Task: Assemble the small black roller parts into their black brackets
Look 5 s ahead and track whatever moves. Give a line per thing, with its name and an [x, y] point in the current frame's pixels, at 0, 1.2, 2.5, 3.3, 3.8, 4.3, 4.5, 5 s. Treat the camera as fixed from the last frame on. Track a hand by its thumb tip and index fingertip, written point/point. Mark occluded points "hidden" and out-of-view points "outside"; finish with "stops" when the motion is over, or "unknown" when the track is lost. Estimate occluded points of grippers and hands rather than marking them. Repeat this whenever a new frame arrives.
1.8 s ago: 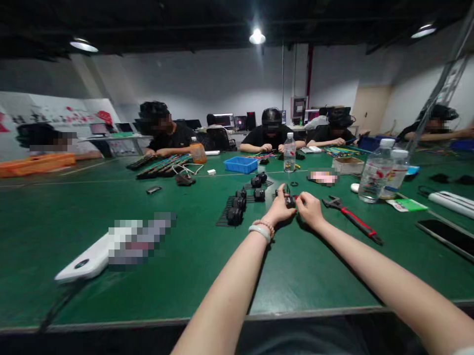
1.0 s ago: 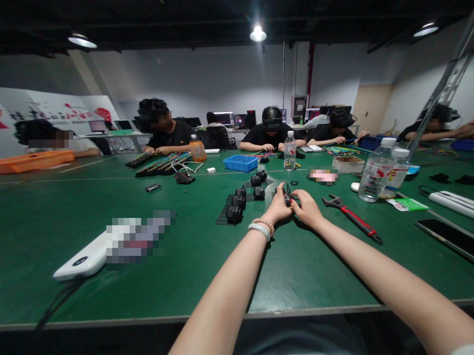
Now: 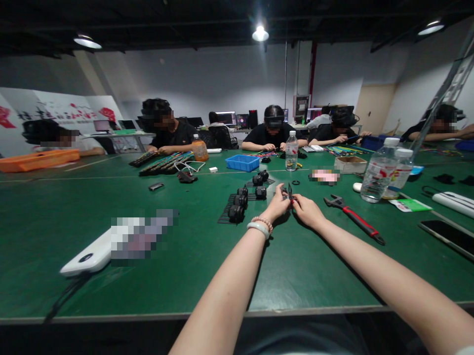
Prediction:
black roller and bracket assembly: [260, 193] [260, 193] hidden [297, 215] stops
left hand: [289, 202]/[285, 184] [287, 200]/[282, 182] [278, 210]/[276, 188] [311, 230]/[294, 192] stops
right hand: [294, 202]/[291, 198] [292, 207]/[293, 206] [294, 209]/[296, 203] [303, 221]/[300, 215] [305, 226]/[302, 213] [303, 209]/[306, 217] [305, 203]/[310, 215] [307, 213]/[299, 209]

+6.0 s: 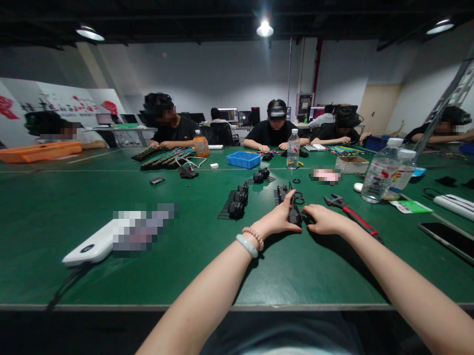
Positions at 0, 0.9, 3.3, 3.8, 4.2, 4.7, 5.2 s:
left hand: [301, 233]/[295, 190] [301, 223]/[305, 192] [246, 195]/[241, 180] [249, 194]/[239, 177] stops

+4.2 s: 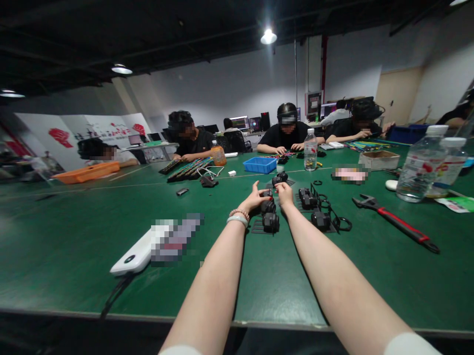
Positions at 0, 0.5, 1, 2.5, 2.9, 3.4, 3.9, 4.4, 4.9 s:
left hand: [271, 199]/[258, 181] [271, 199]/[258, 181] [273, 199]/[259, 181] [272, 198]/[264, 181] [268, 195]/[262, 181] [266, 212]/[262, 188] [270, 218]/[269, 194] [275, 221]/[271, 194] [276, 219]/[270, 193]

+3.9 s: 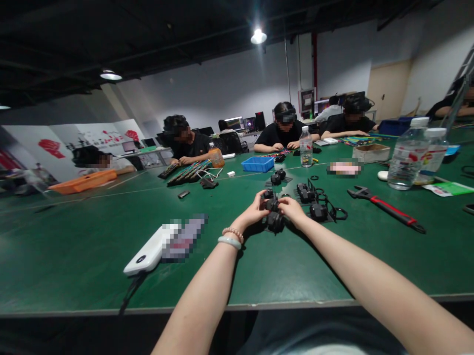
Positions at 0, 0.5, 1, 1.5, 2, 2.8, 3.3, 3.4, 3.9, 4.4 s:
right hand: [279, 206]/[276, 203] [276, 207]/[272, 202] [279, 195]/[275, 195] [276, 193]/[275, 198] [277, 196]/[273, 198] [280, 191]/[281, 200] [281, 190]/[281, 204] [284, 189]/[282, 203] [278, 195]/[276, 200] [277, 204]/[273, 200]

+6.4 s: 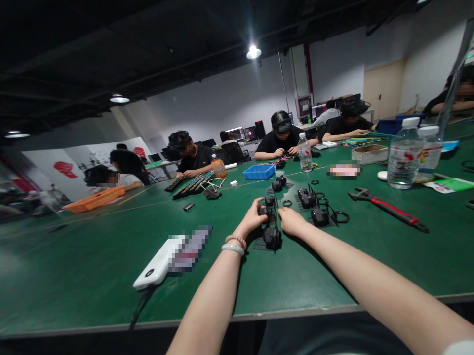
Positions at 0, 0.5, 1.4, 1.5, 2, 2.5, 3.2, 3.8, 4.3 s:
left hand: [266, 218]/[265, 199] [267, 225]/[267, 201] [270, 217]/[263, 195] [265, 214]/[262, 197] [280, 250]/[278, 209] [282, 245]/[278, 206] stops
right hand: [284, 221]/[280, 216] [281, 220]/[279, 216] [279, 218]/[277, 204] [279, 229]/[275, 218] [281, 239]/[278, 227] [282, 237]/[280, 227] [284, 228]/[284, 233] [280, 230]/[275, 219] [278, 236]/[275, 225]

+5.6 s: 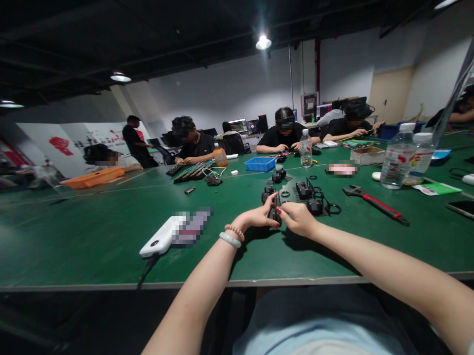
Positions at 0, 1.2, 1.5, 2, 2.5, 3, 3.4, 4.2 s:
right hand: [280, 211]/[278, 216] [282, 207]/[279, 211] [284, 207]/[284, 218] [280, 213]/[285, 222] [280, 213]/[285, 226] [279, 216]/[284, 229] [280, 212]/[281, 222] [283, 222]/[275, 208]

